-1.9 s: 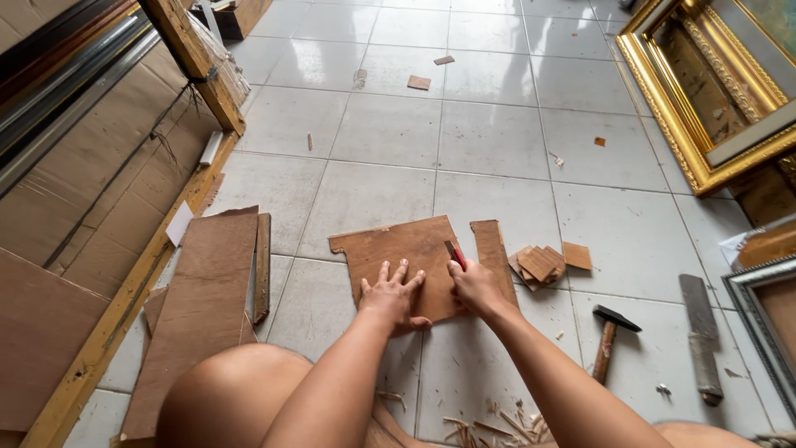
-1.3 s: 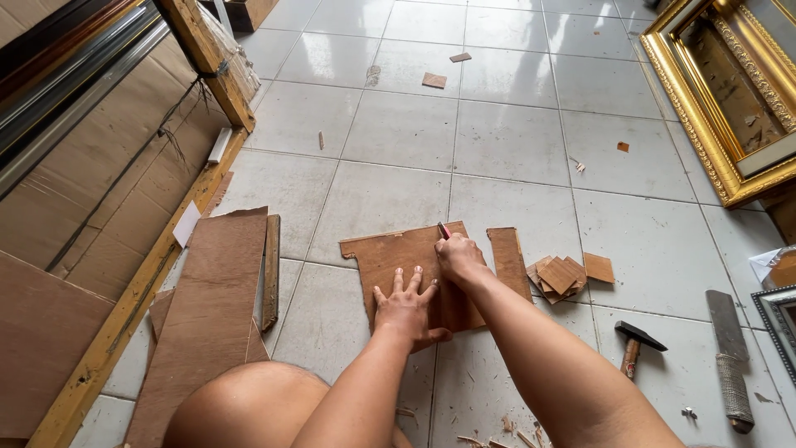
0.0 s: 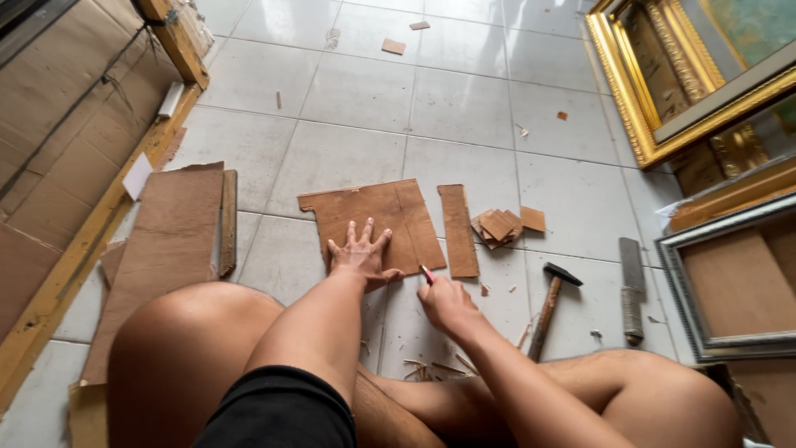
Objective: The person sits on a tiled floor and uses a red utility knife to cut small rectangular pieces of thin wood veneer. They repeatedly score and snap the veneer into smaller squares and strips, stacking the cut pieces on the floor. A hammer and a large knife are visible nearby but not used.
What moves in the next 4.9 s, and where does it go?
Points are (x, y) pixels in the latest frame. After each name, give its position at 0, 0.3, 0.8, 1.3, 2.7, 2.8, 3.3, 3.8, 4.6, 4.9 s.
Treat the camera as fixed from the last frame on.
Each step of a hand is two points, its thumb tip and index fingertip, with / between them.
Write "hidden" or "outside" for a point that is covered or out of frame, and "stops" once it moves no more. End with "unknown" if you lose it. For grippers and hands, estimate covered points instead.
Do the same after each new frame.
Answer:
red utility knife: (429, 276) (439, 311) (466, 325) (466, 325) (461, 294) (459, 281) (386, 196) (374, 187) (401, 231) (423, 276)
notched wood veneer sheet: (376, 229) (377, 230) (382, 240) (437, 223) (378, 228) (378, 228) (366, 225) (364, 227) (368, 227) (374, 230)
left hand: (397, 272)/(388, 234) (403, 282)/(390, 231) (350, 229)/(314, 251) (435, 226)/(414, 230) (396, 275)/(377, 230) (394, 282)/(377, 232) (389, 280)/(372, 236) stops
right hand: (422, 289)/(431, 298) (436, 319)/(448, 323) (434, 250)/(447, 255) (480, 224)/(451, 243) (445, 279)/(451, 290) (446, 257)/(448, 277) (380, 203)/(393, 209) (374, 196)/(385, 200) (403, 243)/(409, 247) (423, 287)/(433, 290)

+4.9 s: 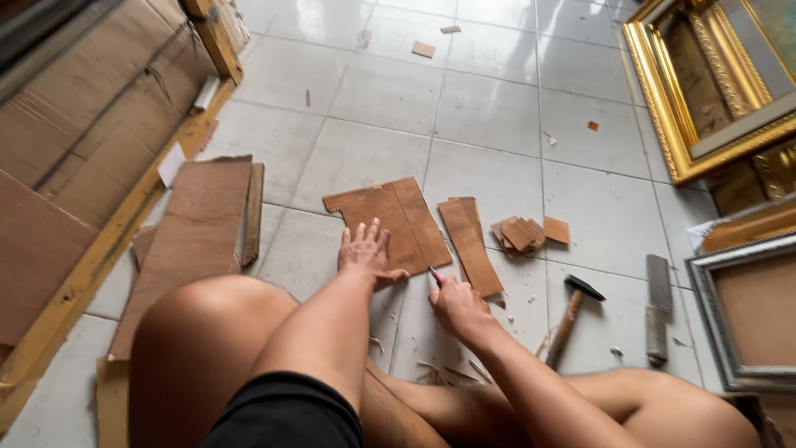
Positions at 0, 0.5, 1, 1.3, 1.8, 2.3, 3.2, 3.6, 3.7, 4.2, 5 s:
red utility knife: (438, 279) (446, 319) (470, 327) (470, 327) (470, 327) (470, 327) (469, 293) (437, 244) (430, 229) (391, 194) (391, 197)
notched wood veneer sheet: (392, 229) (401, 237) (402, 232) (446, 212) (452, 215) (420, 225) (395, 244) stops
wood veneer strip: hidden hidden hidden hidden hidden (495, 215) (481, 240) stops
left hand: (405, 275)/(386, 235) (425, 271)/(392, 239) (388, 225)/(370, 239) (438, 196)/(418, 215) (462, 213)/(448, 211) (424, 223)/(404, 226) (399, 279)/(396, 232) (402, 285)/(390, 233) (403, 286)/(389, 231) (403, 291)/(383, 230) (400, 289)/(382, 229)
right hand: (437, 289)/(447, 293) (443, 298)/(461, 298) (447, 258)/(456, 251) (494, 226)/(482, 244) (497, 220)/(471, 222) (479, 245)/(499, 238) (472, 314)/(473, 313) (435, 247)/(433, 259) (425, 236)/(424, 251) (389, 200)/(401, 208) (389, 207)/(401, 212)

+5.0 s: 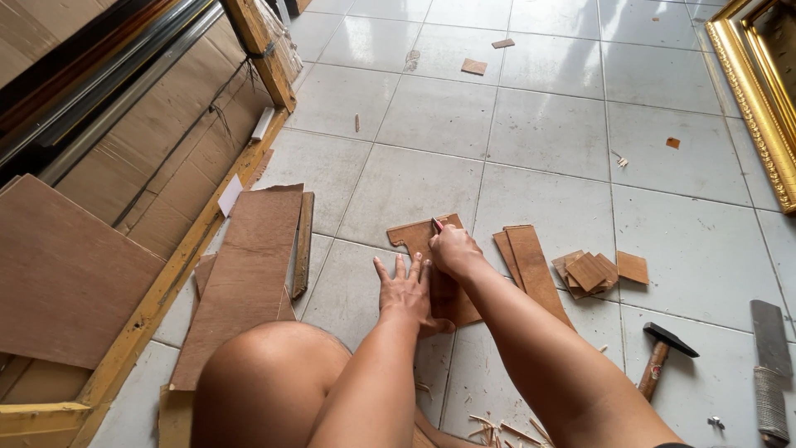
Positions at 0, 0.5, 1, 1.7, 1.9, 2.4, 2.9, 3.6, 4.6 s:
red utility knife: (438, 227) (456, 277) (488, 368) (532, 390) (532, 390) (532, 390) (532, 390) (536, 352) (469, 240)
notched wood veneer sheet: (439, 274) (438, 269) (448, 274) (470, 273) (512, 264) (521, 248) (448, 263) (405, 272) (452, 266)
left hand: (448, 331)/(428, 262) (437, 320)/(427, 261) (445, 325)/(428, 265) (462, 261)/(430, 279) (536, 273)/(492, 279) (524, 259)/(503, 252) (459, 277)/(432, 270) (456, 278)/(437, 255) (452, 318)/(434, 256)
right hand: (436, 237)/(449, 241) (456, 288)/(468, 292) (487, 379)/(500, 385) (497, 306)/(499, 312) (545, 284)/(516, 308) (523, 292)/(529, 283) (544, 290)/(562, 298) (531, 362)/(533, 358) (463, 246)/(471, 259)

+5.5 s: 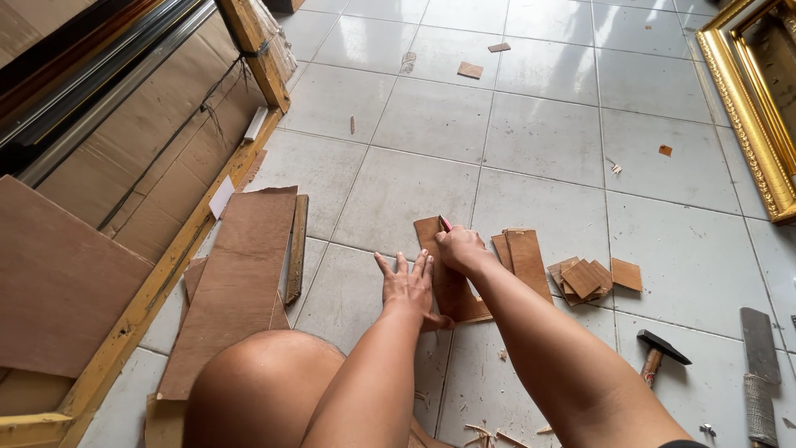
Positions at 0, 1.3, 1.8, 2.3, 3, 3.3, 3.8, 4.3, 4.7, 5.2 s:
red utility knife: (445, 225) (508, 413) (598, 432) stops
notched wood veneer sheet: (449, 274) (449, 276) (451, 283) (521, 271) (508, 257) (493, 260) (472, 268) (529, 294) (532, 293) (526, 288)
left hand: (447, 326)/(430, 261) (455, 332)/(434, 264) (458, 291)/(424, 293) (532, 287)/(517, 287) (510, 292)/(502, 259) (501, 284)/(483, 258) (490, 289)/(470, 268) (531, 284)/(532, 321) (543, 282)/(541, 322) (534, 289)/(524, 291)
right hand: (442, 235)/(454, 241) (494, 379)/(511, 385) (497, 314)/(504, 309) (545, 288)/(509, 307) (513, 309)/(509, 299) (517, 312)/(519, 308) (651, 276)/(589, 267) (550, 280)/(523, 273) (555, 282)/(525, 280) (533, 291)/(531, 288)

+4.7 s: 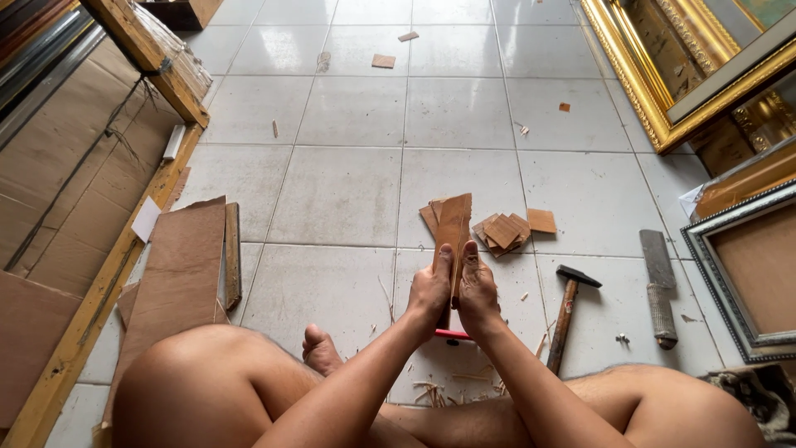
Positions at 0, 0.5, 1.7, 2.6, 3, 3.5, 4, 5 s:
red utility knife: (454, 335) (454, 335) (454, 335) (454, 335) (454, 335) (437, 337) (435, 282) (456, 265)
notched wood veneer sheet: (450, 251) (446, 249) (455, 278) (485, 276) (418, 255) (397, 258) (355, 279) (397, 276)
left hand: (456, 239)/(466, 277) (451, 248)/(446, 253) (479, 264)/(472, 281) (499, 260)/(478, 295) (418, 223)/(432, 248) (410, 257)/(400, 241) (395, 286)/(379, 265) (437, 278)/(421, 264)
right hand: (464, 236)/(444, 242) (450, 249)/(452, 249) (491, 228)/(490, 234) (532, 219)/(517, 232) (499, 232)/(501, 254) (457, 350)/(450, 320) (441, 296)/(444, 290) (459, 268)/(463, 275)

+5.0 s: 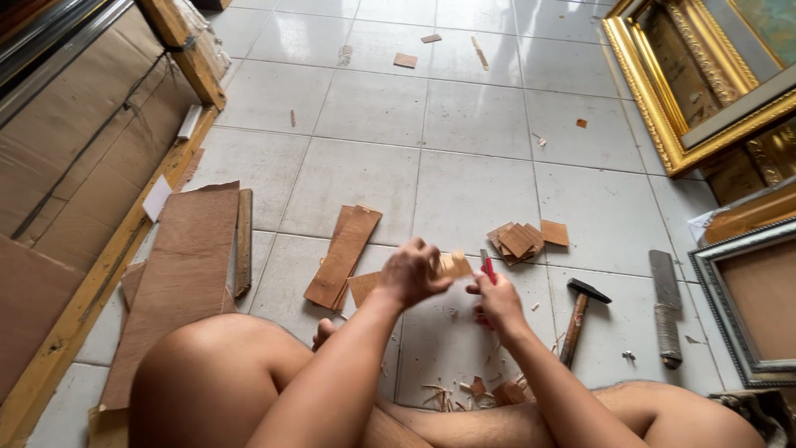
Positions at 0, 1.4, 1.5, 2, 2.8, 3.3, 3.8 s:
red utility knife: (489, 270) (459, 289) (459, 304) (497, 285) (560, 279) (471, 273) (460, 267)
notched wood veneer sheet: (410, 276) (414, 275) (412, 273) (408, 299) (432, 281) (434, 276) (433, 274)
small veneer square: hidden hidden hidden (471, 292) (521, 241) stops
left hand: (450, 282)/(435, 266) (430, 282)/(425, 269) (429, 279)/(423, 269) (447, 292)/(443, 291) (456, 273)/(461, 244) (444, 291)/(438, 277) (442, 286)/(437, 280)
right hand: (473, 273)/(475, 280) (452, 306)/(461, 315) (455, 319)/(466, 327) (469, 293)/(478, 289) (537, 265)/(538, 274) (457, 282)/(467, 292) (453, 282)/(464, 289)

